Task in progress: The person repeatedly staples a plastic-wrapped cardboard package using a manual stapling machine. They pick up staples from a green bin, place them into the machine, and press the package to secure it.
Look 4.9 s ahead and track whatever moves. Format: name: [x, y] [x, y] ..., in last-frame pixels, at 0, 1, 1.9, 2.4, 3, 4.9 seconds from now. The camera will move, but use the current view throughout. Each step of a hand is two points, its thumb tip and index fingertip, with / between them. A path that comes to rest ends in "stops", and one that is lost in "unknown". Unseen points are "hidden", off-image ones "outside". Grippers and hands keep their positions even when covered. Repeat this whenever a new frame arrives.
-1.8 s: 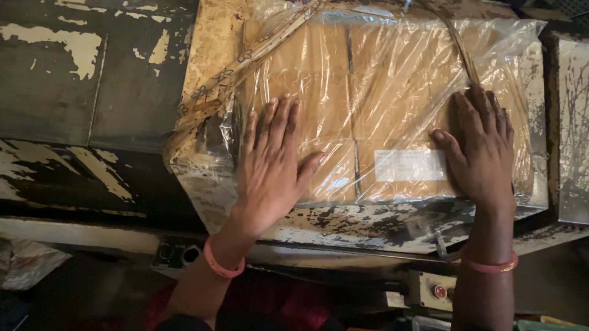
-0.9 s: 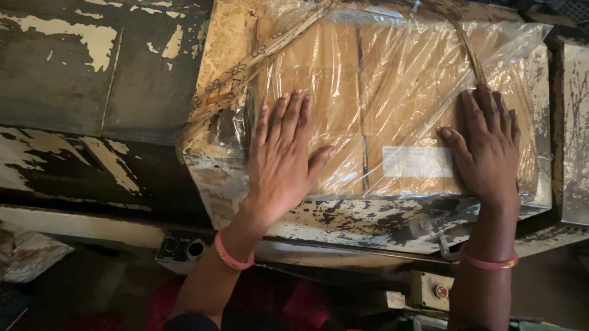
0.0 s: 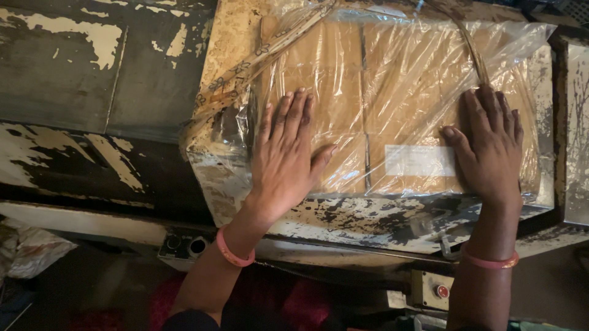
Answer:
left hand: [333, 144]/[304, 96] [332, 144]/[303, 97] [331, 143]/[301, 96] [331, 144]/[301, 96] [331, 143]/[301, 95] [369, 216]/[359, 175]
right hand: [448, 126]/[472, 90] [446, 127]/[473, 90] [447, 126]/[470, 88] [446, 125]/[469, 88] [446, 123]/[469, 86] [476, 242]/[484, 240]

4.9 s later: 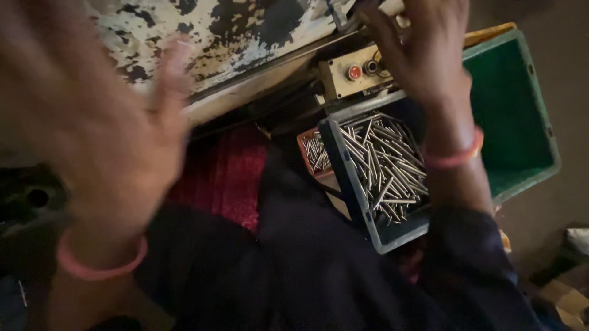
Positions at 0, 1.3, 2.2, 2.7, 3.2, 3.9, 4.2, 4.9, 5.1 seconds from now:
sliding machine cover topped with plastic-wrapped cardboard: [221, 32] [104, 49] outside outside stops
thin metal rod: hidden [374, 117] outside hidden hidden hidden hidden hidden hidden
left hand: [167, 65]/outside [381, 14]/[356, 37] [113, 122]/[120, 141] [132, 137]/[127, 133] [123, 142]/[122, 142] outside [45, 214]/[54, 221] [51, 206]/[64, 214] [48, 213]/[31, 212]
right hand: [374, 16]/[385, 6] [381, 109]/[376, 105] outside outside outside outside outside outside outside

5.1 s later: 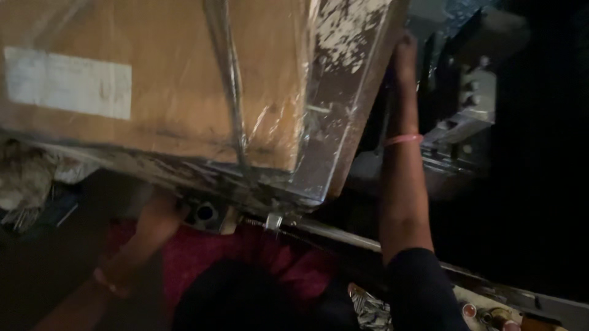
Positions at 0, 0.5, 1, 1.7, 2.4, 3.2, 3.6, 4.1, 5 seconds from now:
sliding machine cover topped with plastic-wrapped cardboard: [166, 83] [166, 83] [237, 174] [369, 235] [411, 173] [453, 135] stops
left hand: [186, 207]/[178, 197] [246, 217]/[245, 192] [278, 241]/[239, 204] [423, 311]/[390, 252] outside/[553, 326] [383, 171]/[361, 92] [388, 174]/[363, 95] [390, 175]/[364, 96] [390, 176]/[368, 97]
right hand: [395, 29]/[387, 30] [411, 49]/[403, 61] [411, 238]/[411, 239] [453, 310]/[468, 308] outside [566, 187]/outside [561, 186]/outside [568, 190]/outside [564, 187]/outside

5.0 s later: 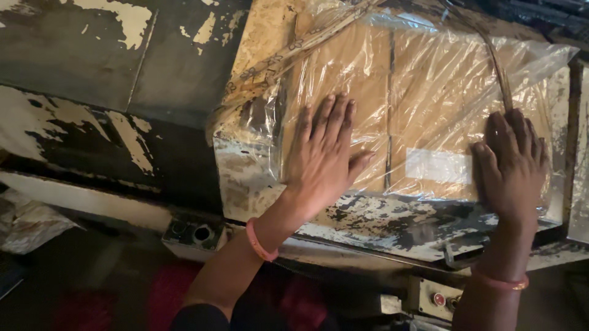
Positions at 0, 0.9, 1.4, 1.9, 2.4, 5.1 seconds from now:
left hand: [372, 153]/[347, 101] [372, 151]/[347, 100] [372, 151]/[345, 100] [372, 152]/[346, 101] [371, 151]/[346, 99] [385, 233]/[387, 194]
right hand: [479, 145]/[498, 114] [477, 143]/[496, 113] [476, 142]/[497, 110] [476, 142]/[499, 110] [478, 143]/[498, 110] [472, 265]/[472, 268]

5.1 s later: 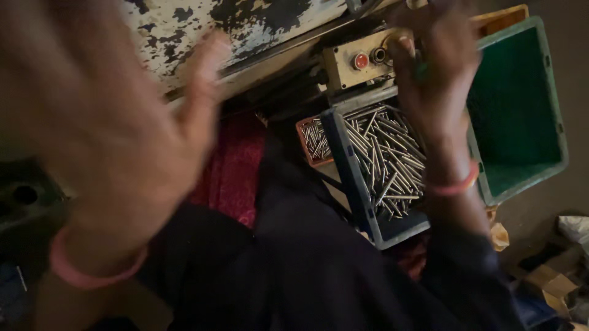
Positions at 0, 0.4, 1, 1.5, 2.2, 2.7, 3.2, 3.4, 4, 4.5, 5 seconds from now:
sliding machine cover topped with plastic-wrapped cardboard: [239, 28] [239, 28] [162, 47] [12, 128] outside hidden hidden hidden hidden hidden hidden
thin metal rod: hidden hidden hidden [385, 115] outside outside outside outside hidden hidden hidden
left hand: [204, 89]/outside [398, 41]/outside outside [316, 46]/[295, 59] [64, 133]/[75, 144] [90, 140]/[92, 143] [88, 143]/[86, 144] [85, 146]/[87, 149] [91, 155]/[89, 153] outside [35, 205]/[53, 207]
right hand: [396, 45]/[398, 50] [363, 135]/[368, 131] [386, 134]/[388, 126] [378, 120]/[380, 115] outside outside outside outside outside outside outside

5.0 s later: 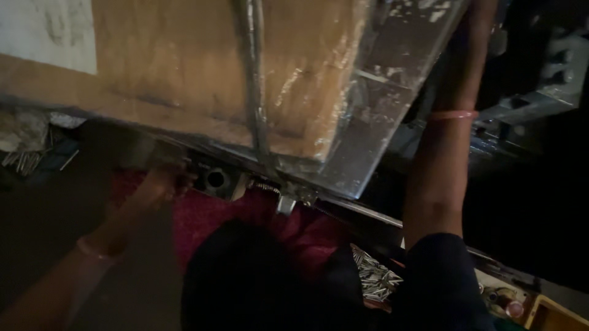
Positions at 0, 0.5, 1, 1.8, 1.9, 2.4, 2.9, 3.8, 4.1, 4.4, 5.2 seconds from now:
sliding machine cover topped with plastic-wrapped cardboard: [202, 74] [202, 74] [202, 74] [309, 141] [331, 159] [445, 207] [454, 151] [576, 95] stops
left hand: [184, 166]/[189, 175] [202, 174]/[195, 172] [261, 199]/[255, 186] [286, 186]/[250, 146] [309, 199]/[276, 156] [480, 284]/[448, 227] outside/[581, 282] [479, 135]/[476, 31] [480, 144]/[475, 43] [478, 144]/[476, 39] [475, 145]/[471, 43]
right hand: outside outside outside/[448, 15] [448, 233]/[446, 231] [469, 258]/[469, 266] [482, 281]/[493, 286] outside outside outside outside outside

